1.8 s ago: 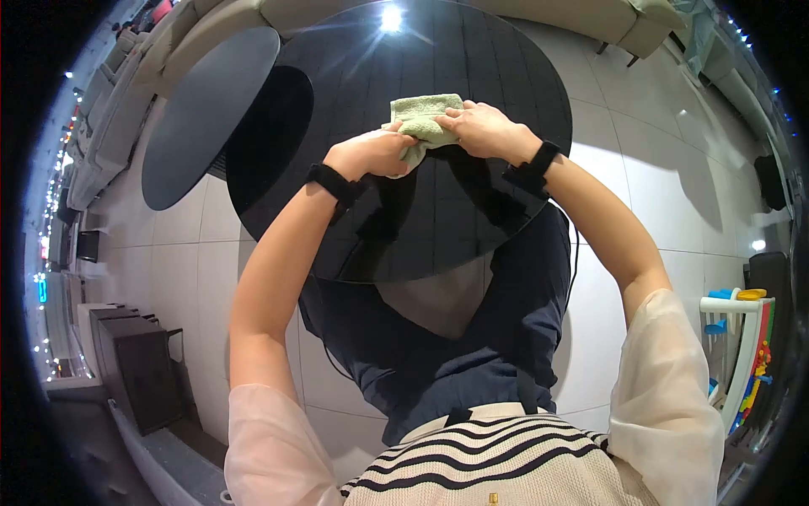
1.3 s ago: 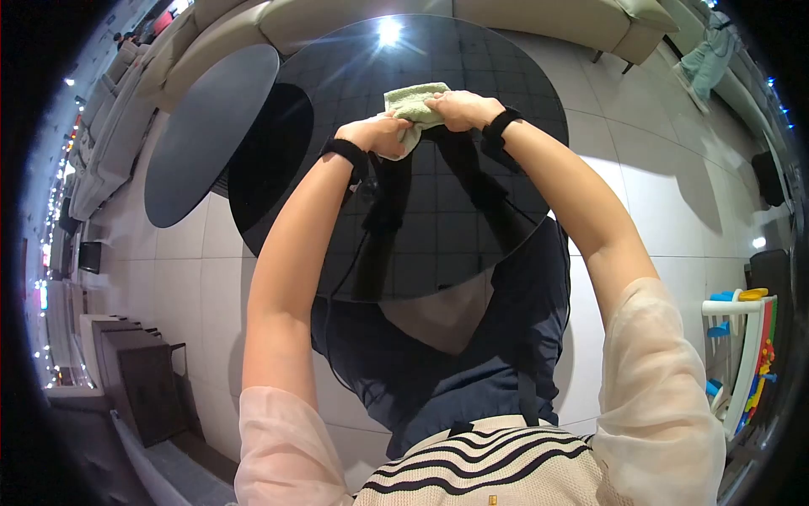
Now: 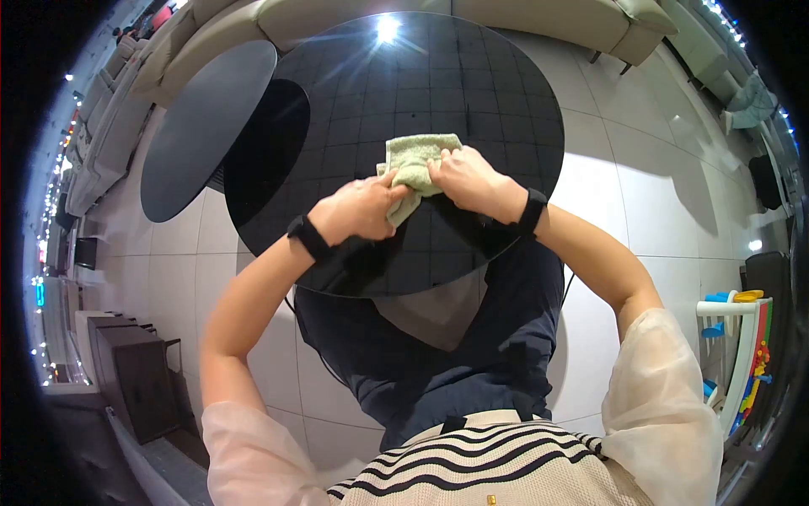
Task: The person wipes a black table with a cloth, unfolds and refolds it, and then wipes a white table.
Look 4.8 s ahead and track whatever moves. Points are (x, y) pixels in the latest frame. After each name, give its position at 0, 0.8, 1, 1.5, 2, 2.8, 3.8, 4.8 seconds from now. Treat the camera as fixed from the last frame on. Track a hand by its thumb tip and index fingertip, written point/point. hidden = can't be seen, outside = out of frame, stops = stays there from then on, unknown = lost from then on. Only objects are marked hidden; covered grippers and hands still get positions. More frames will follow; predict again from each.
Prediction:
light green cloth: (416, 167) (384, 140) (375, 123) (365, 94) (371, 92) (390, 154) (440, 243) (420, 256)
left hand: (386, 233)/(407, 192) (373, 194)/(384, 159) (363, 170)/(375, 137) (357, 133)/(366, 105) (362, 128)/(368, 110) (371, 217)/(383, 177) (405, 319)/(433, 269) (395, 319)/(400, 295)
right hand: (452, 186)/(437, 165) (413, 149)/(381, 131) (394, 126)/(376, 117) (379, 96)/(368, 90) (392, 98)/(374, 87) (418, 167)/(404, 150) (477, 264)/(449, 228) (440, 274)/(420, 242)

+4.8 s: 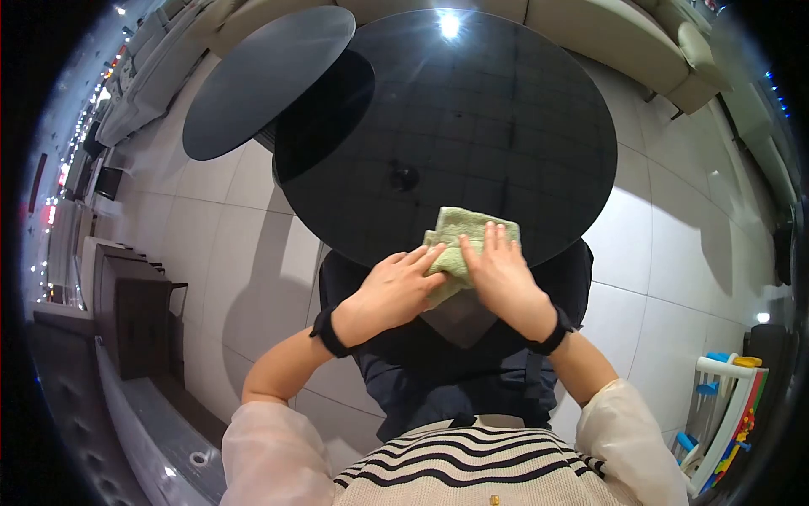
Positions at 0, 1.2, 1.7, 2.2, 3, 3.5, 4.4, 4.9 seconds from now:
light green cloth: (464, 247) (477, 252) (516, 234) (504, 223) (446, 224) (462, 224) (456, 248) (471, 244)
left hand: (426, 302)/(438, 280) (438, 302)/(454, 285) (490, 294)/(519, 263) (481, 270)/(500, 224) (412, 281)/(437, 225) (423, 252)/(453, 225) (419, 277)/(449, 242) (438, 286)/(452, 245)
right hand: (478, 268)/(466, 233) (494, 281)/(478, 243) (539, 263)/(521, 226) (500, 262)/(503, 217) (432, 252)/(437, 221) (465, 261)/(459, 224) (466, 274)/(457, 243) (503, 268)/(493, 248)

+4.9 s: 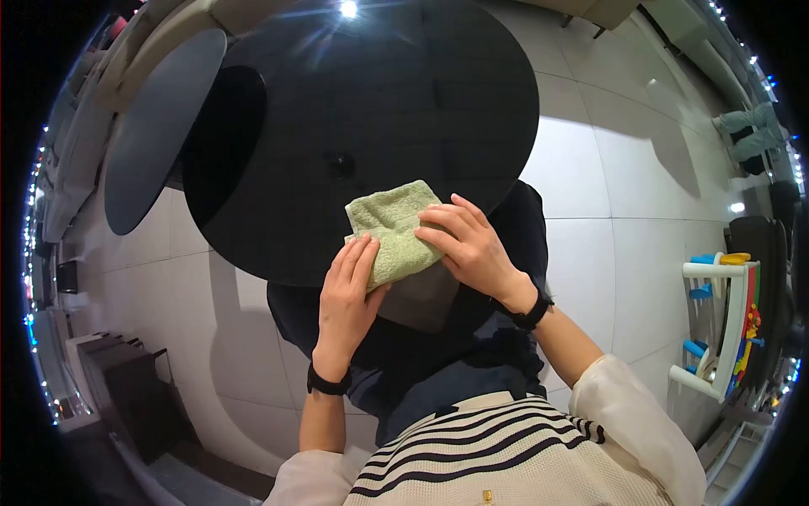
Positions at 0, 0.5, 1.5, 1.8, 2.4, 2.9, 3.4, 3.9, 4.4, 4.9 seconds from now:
light green cloth: (397, 231) (398, 229) (355, 242) (327, 233) (362, 213) (379, 214) (389, 205) stops
left hand: (378, 284)/(376, 240) (385, 281)/(354, 228) (292, 221)/(299, 213) (233, 194)/(255, 190) (296, 224)/(265, 193) (310, 226)/(314, 197) (297, 206)/(302, 201) (292, 184)/(294, 160) (313, 205)/(309, 186) (307, 232)/(307, 207)
right hand: (441, 246)/(421, 229) (438, 241)/(433, 218) (404, 254)/(391, 223) (426, 256)/(402, 241) (436, 246)/(422, 205) (457, 201)/(450, 183) (467, 157)/(467, 142) (459, 164)/(460, 141) (447, 149)/(442, 134) (456, 181)/(462, 170)

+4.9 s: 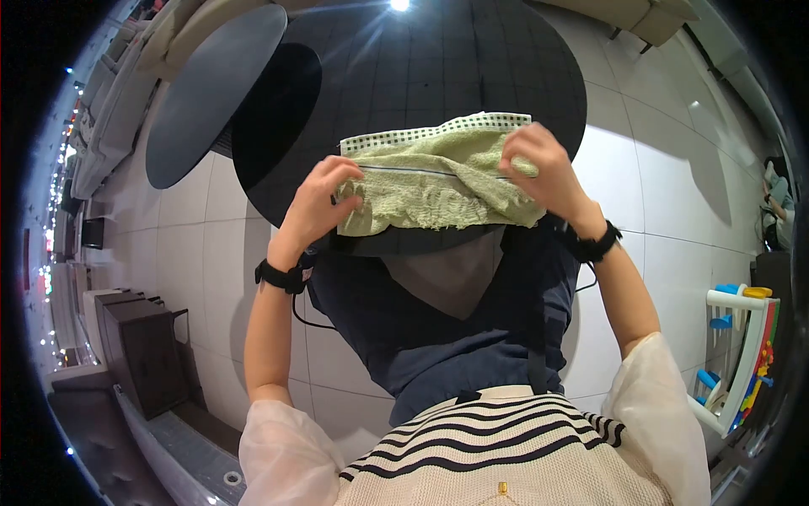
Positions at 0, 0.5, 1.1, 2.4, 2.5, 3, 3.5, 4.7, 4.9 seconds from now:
light green cloth: (439, 176) (435, 177) (430, 207) (439, 182) (439, 183) (437, 183) (455, 173) (501, 159) (510, 153)
left hand: (355, 200)/(359, 176) (350, 196)/(349, 192) (309, 291)/(306, 286) (346, 226)/(340, 207) (342, 231)/(336, 214) (344, 247)/(347, 240) (359, 183)/(369, 181) (443, 227)/(475, 183) (447, 180)/(481, 149)
right hand: (504, 168)/(511, 157) (493, 226)/(494, 191) (518, 235)/(494, 214) (543, 176)/(548, 172) (549, 171)/(555, 167) (535, 217)/(529, 211) (539, 218)/(534, 214) (545, 180)/(543, 178) (565, 164)/(550, 156)

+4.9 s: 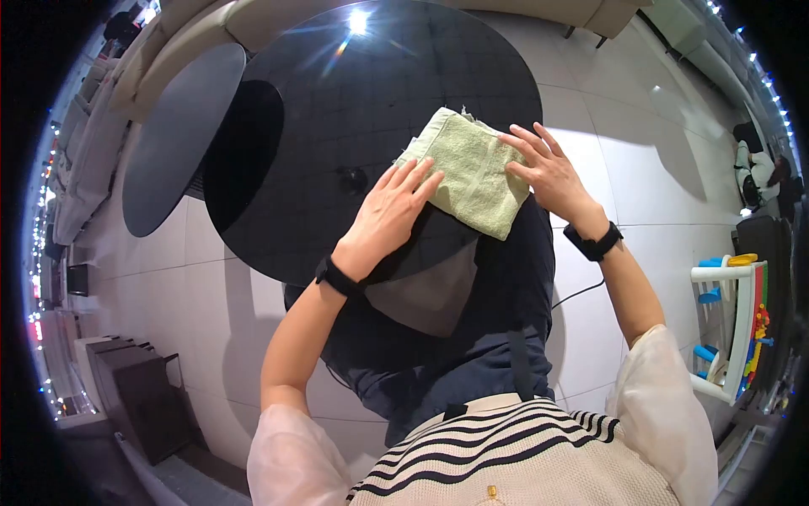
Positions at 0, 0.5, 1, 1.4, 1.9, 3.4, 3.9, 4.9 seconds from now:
light green cloth: (468, 171) (451, 173) (442, 164) (447, 162) (434, 218) (429, 215) (430, 212) (315, 233)
left hand: (410, 206)/(438, 171) (407, 210)/(415, 197) (405, 208)/(431, 172) (407, 204)/(434, 171) (404, 271)/(421, 236) (405, 271)/(419, 230) (418, 273)/(422, 219) (279, 283)/(297, 240)
right hand: (524, 173)/(508, 168) (482, 222)/(456, 189) (467, 192)/(442, 170) (474, 193)/(445, 172) (456, 259)/(435, 234) (456, 248)/(423, 218) (449, 254)/(425, 218) (313, 285)/(300, 245)

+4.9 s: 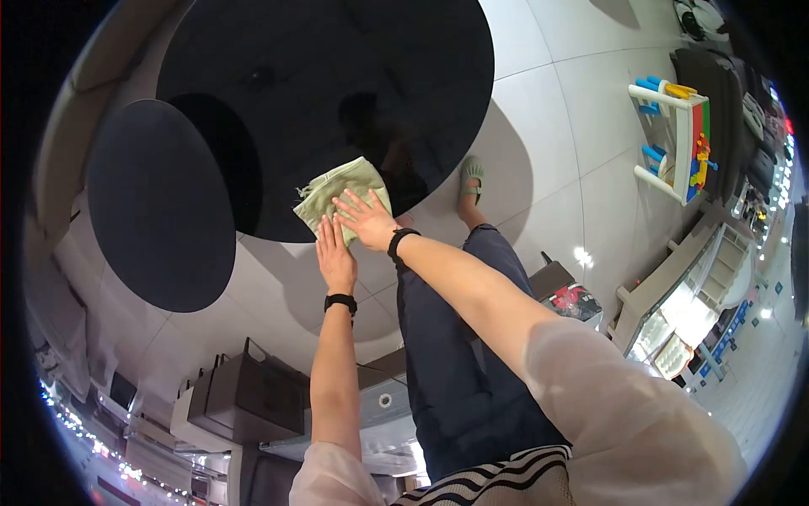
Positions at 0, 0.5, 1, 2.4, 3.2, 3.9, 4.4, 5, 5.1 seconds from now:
light green cloth: (343, 199) (392, 172) (387, 179) (368, 189) (366, 189) (353, 194) (370, 184) (344, 198) (344, 196)
left hand: (342, 246)/(336, 213) (397, 211)/(404, 180) (389, 220)/(394, 192) (389, 227)/(383, 197) (371, 228)/(375, 202) (366, 233)/(366, 203) (376, 225)/(385, 196) (358, 237)/(354, 210) (360, 235)/(355, 210)
right hand: (366, 232)/(338, 213) (437, 195)/(402, 179) (414, 209)/(393, 187) (412, 208)/(381, 191) (398, 217)/(375, 195) (386, 218)/(363, 200) (411, 217)/(383, 191) (380, 224)/(356, 203) (381, 223)/(357, 202)

